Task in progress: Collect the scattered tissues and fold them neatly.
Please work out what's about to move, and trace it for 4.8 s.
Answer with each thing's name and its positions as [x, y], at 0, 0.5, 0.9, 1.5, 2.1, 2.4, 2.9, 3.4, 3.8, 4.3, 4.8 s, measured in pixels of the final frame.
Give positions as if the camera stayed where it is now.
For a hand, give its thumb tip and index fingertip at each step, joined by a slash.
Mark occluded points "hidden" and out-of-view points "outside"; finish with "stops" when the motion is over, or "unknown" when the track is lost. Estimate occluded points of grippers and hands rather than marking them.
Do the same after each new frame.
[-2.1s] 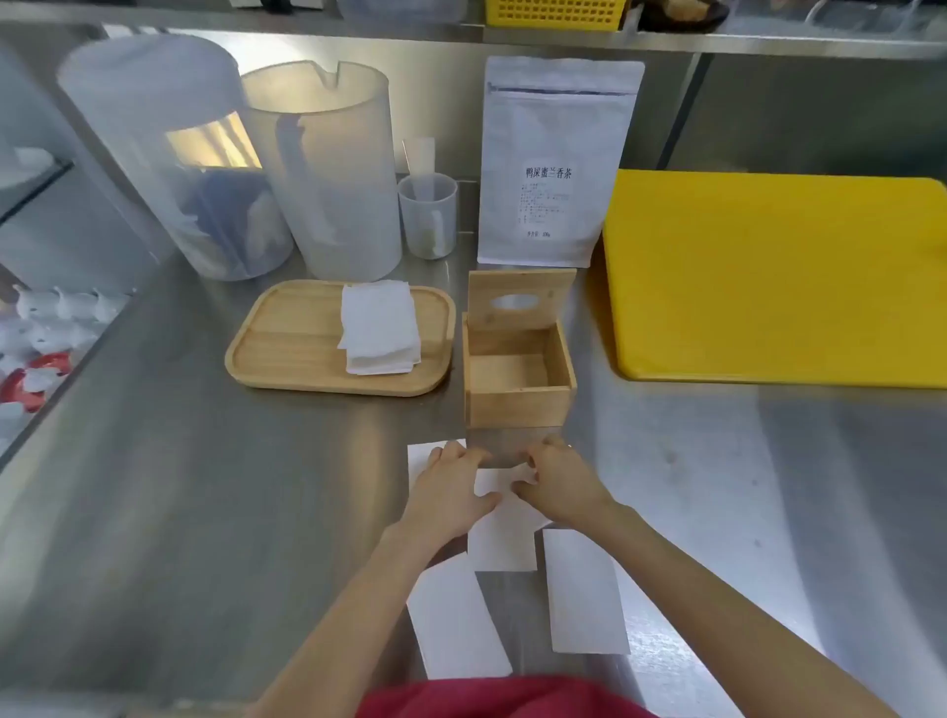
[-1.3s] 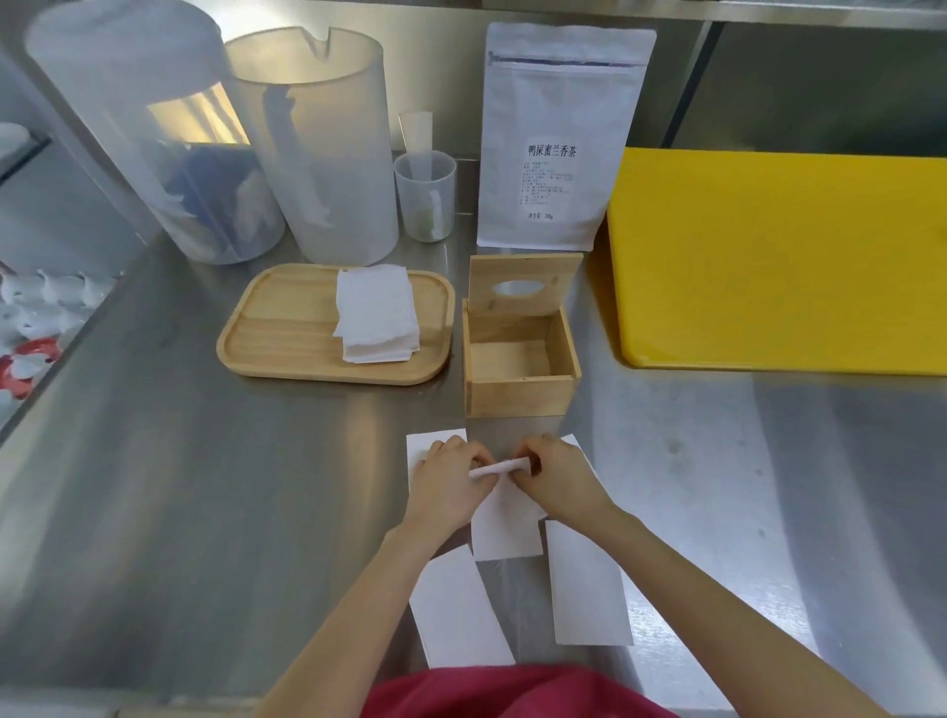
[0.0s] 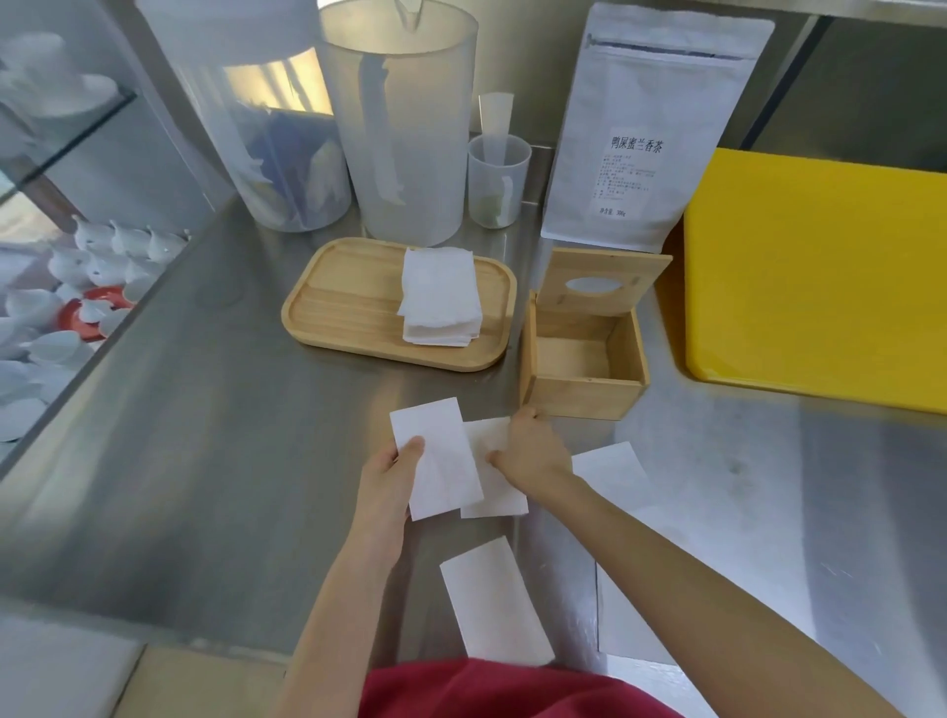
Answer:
white folded tissue: [438, 457] [432, 449] [459, 453] hidden hidden hidden hidden hidden hidden hidden hidden
white folded tissue: [493, 469] [505, 457] [523, 451] [500, 465] [476, 493] [433, 523] [417, 544] [427, 497] [471, 506] hidden hidden
white folded tissue: [496, 604] [496, 604] [496, 604] [496, 604] [496, 604] [496, 604] [499, 617] [547, 506] [522, 464] [529, 453] [540, 467]
left hand: [419, 439]/[436, 437] [412, 436]/[433, 430] [455, 426]/[469, 426] [483, 440]/[499, 434] [456, 471]/[477, 468] [410, 506]/[432, 507] [392, 525]/[417, 522] [396, 470]/[425, 475] [465, 442]/[500, 441] [512, 437]/[530, 425] [532, 452]/[545, 435]
right hand: [494, 450]/[519, 421] [508, 434]/[513, 420] [536, 408]/[526, 409] [510, 427]/[528, 426] [510, 450]/[514, 455] [497, 548]/[494, 513] [494, 560]/[487, 557] [553, 452]/[544, 451] [532, 423]/[538, 406] [542, 411]/[557, 384] [566, 420]/[571, 413]

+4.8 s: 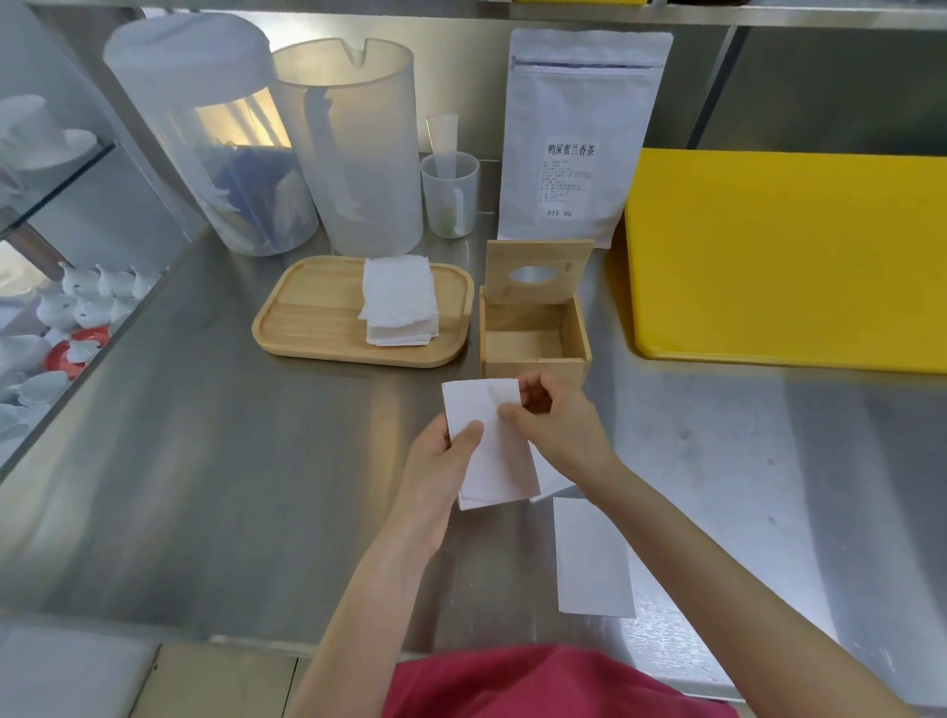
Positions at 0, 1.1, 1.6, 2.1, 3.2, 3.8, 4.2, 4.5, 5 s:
white folded tissue: [493, 443] [487, 448] [470, 438] hidden hidden hidden hidden hidden hidden
white folded tissue: [593, 558] [595, 555] [565, 467] [501, 444] [481, 442] [474, 443] [461, 438] [460, 430] hidden
white folded tissue: [552, 477] [552, 477] [552, 477] [552, 477] [552, 477] [547, 453] [544, 414] [528, 395] [485, 424]
left hand: [478, 424]/[491, 409] [478, 429]/[488, 421] [459, 420]/[472, 410] [466, 406]/[493, 408] [467, 420]/[486, 418] [459, 423]/[479, 418] [448, 418]/[468, 414] [447, 410]/[467, 404] [466, 400]/[492, 410]
right hand: [508, 393]/[511, 386] [587, 510]/[586, 500] [565, 436]/[557, 446] [494, 395]/[492, 407] [570, 412]/[580, 415] [579, 451]/[589, 442] [562, 417]/[569, 388] [545, 384]/[545, 360] [493, 401]/[499, 372]

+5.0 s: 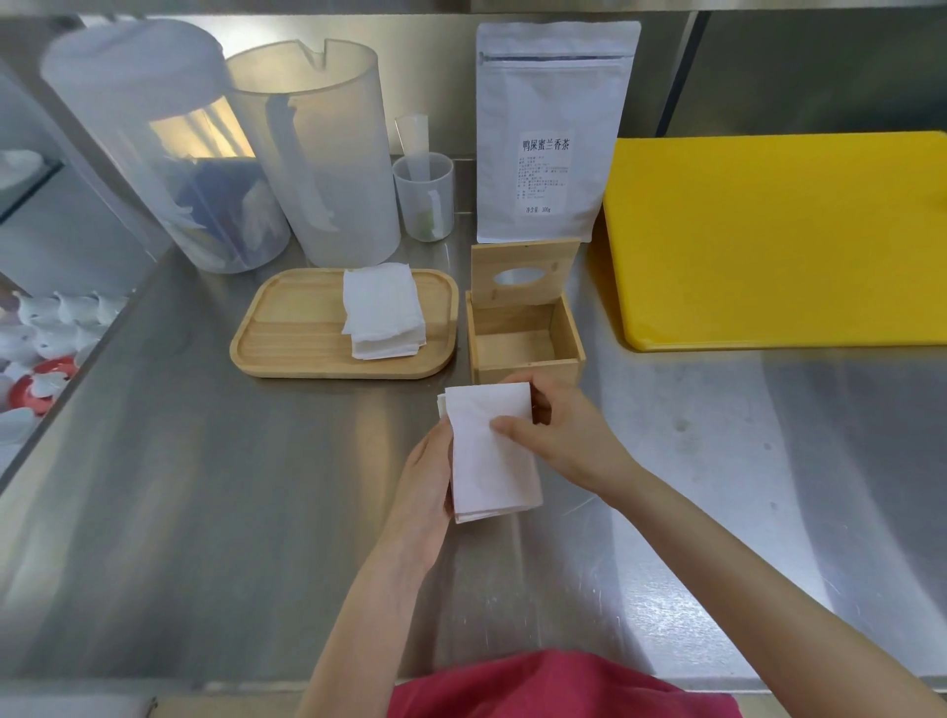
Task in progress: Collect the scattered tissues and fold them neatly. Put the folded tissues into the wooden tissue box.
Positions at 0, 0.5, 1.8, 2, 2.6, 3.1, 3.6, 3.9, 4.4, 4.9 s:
white folded tissue: [493, 450] [493, 455] [502, 448] [501, 459] [504, 458] [518, 399] [529, 329] [527, 328] [524, 338] [522, 350]
left hand: [462, 413]/[490, 420] [481, 436]/[494, 418] [468, 456]/[463, 438] [470, 469]/[462, 442] [458, 456]/[460, 445] [468, 385]/[464, 357] [482, 316]/[477, 307] [488, 308]/[487, 302] [489, 317]/[492, 308] [491, 341]/[493, 327]
right hand: [491, 412]/[493, 381] [495, 415]/[496, 383] [539, 440]/[525, 419] [536, 458]/[526, 423] [550, 443]/[540, 428] [564, 384]/[559, 371] [570, 314]/[571, 304] [564, 318]/[563, 310] [557, 325]/[553, 315] [550, 328]/[548, 325]

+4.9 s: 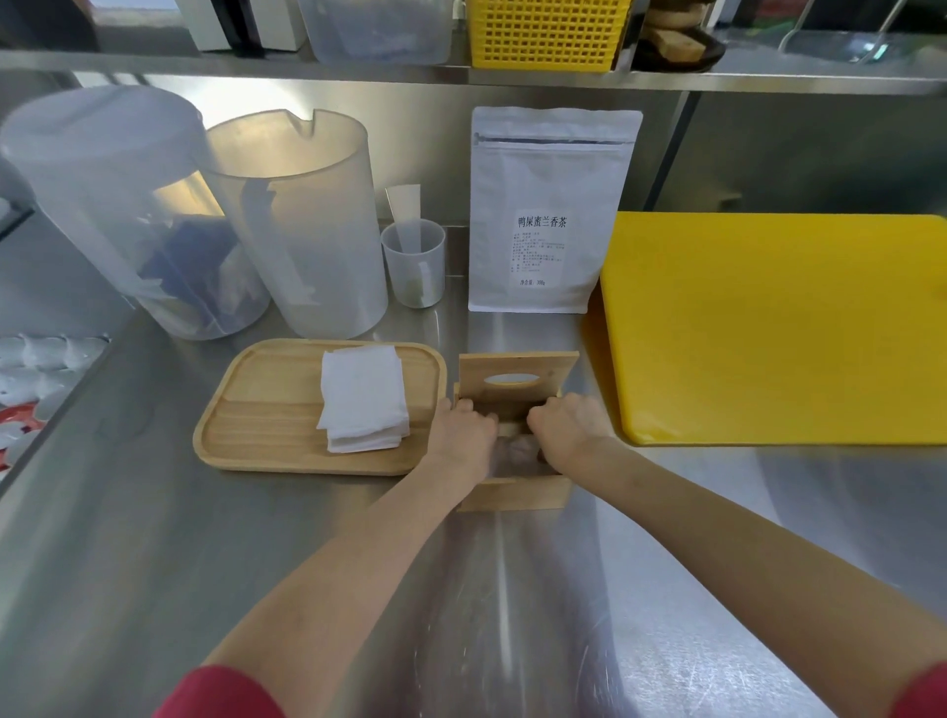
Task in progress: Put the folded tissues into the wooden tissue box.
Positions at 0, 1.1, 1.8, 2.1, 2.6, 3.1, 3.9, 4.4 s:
thick stack of white tissues: [364, 398] [364, 398] [364, 397] [369, 398] [373, 403] [355, 401] [386, 443] [430, 451]
left hand: [481, 440]/[483, 421] [446, 409]/[452, 392] [334, 385]/[310, 382] [351, 382]/[346, 399] [365, 388]/[364, 397] [344, 387]/[351, 387] [374, 433]/[386, 415] [429, 451]/[420, 413]
right hand: [545, 430]/[542, 422] [488, 421]/[478, 402] [377, 389]/[401, 368] [378, 386]/[405, 392] [381, 398]/[398, 399] [368, 397]/[376, 393] [416, 452]/[430, 441] [437, 482]/[431, 471]

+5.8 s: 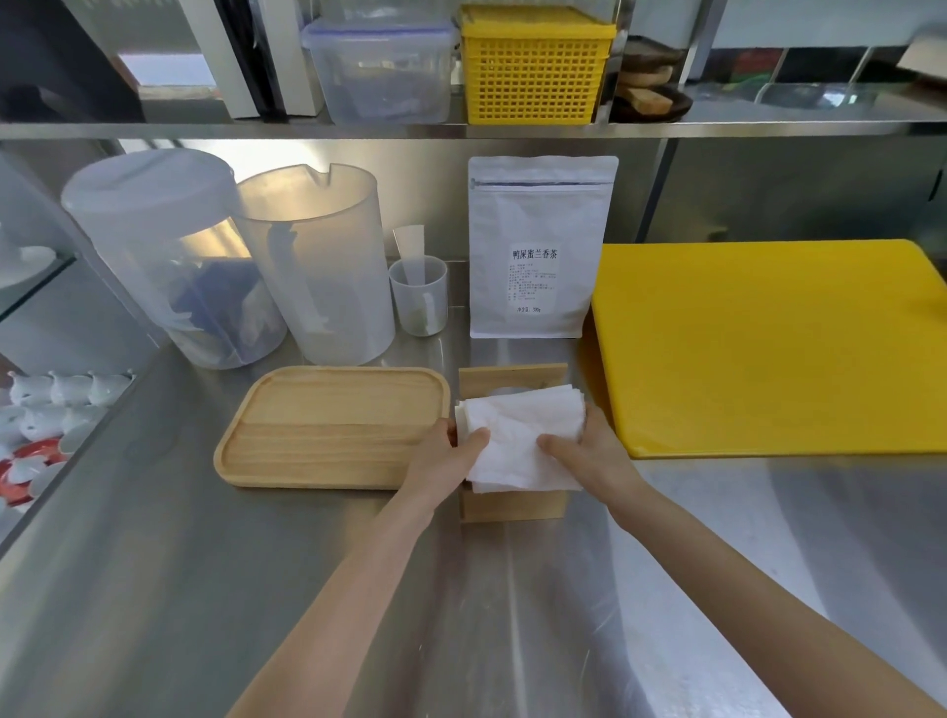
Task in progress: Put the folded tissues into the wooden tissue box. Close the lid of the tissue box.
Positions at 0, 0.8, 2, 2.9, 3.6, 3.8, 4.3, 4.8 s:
thick stack of white tissues: [519, 438] [516, 438] [514, 443] [515, 449] [514, 452] stops
wooden tissue box lid with oval hole: [513, 382] [513, 382] [513, 382] [513, 382] [513, 382] [513, 382] [510, 394] [510, 423]
left hand: [482, 424]/[470, 425] [480, 437]/[463, 434] [487, 447]/[489, 421] [485, 463]/[480, 439] [492, 451]/[498, 414] [481, 423]/[476, 406] [474, 376]/[472, 350] [475, 431]/[484, 409]
right hand: [538, 433]/[564, 399] [529, 437]/[557, 413] [536, 444]/[521, 415] [540, 459]/[523, 427] [536, 465]/[518, 423] [547, 429]/[543, 406] [565, 381]/[553, 352] [564, 436]/[547, 421]

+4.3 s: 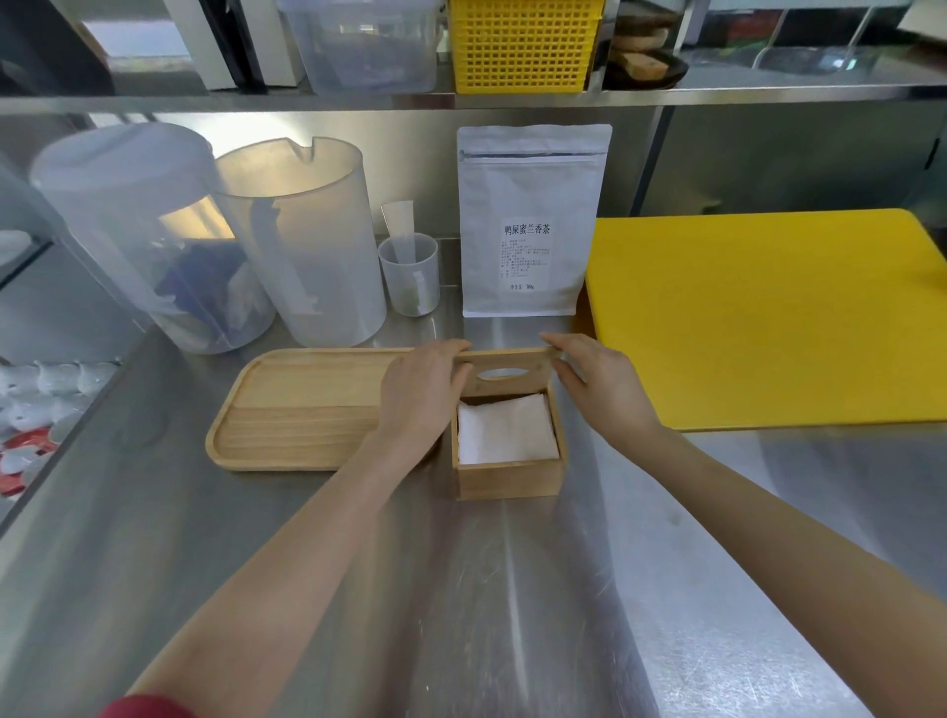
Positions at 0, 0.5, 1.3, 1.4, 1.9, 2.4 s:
wooden tissue box lid with oval hole: [503, 372] [504, 402] [503, 419] stops
left hand: [466, 354]/[464, 328] [468, 410]/[478, 387] [464, 458]/[476, 420] [464, 459]/[476, 421] stops
right hand: [558, 357]/[547, 328] [558, 412]/[541, 398] [553, 459]/[539, 435] [553, 461]/[537, 436] [561, 474]/[540, 446] [552, 465]/[535, 439]

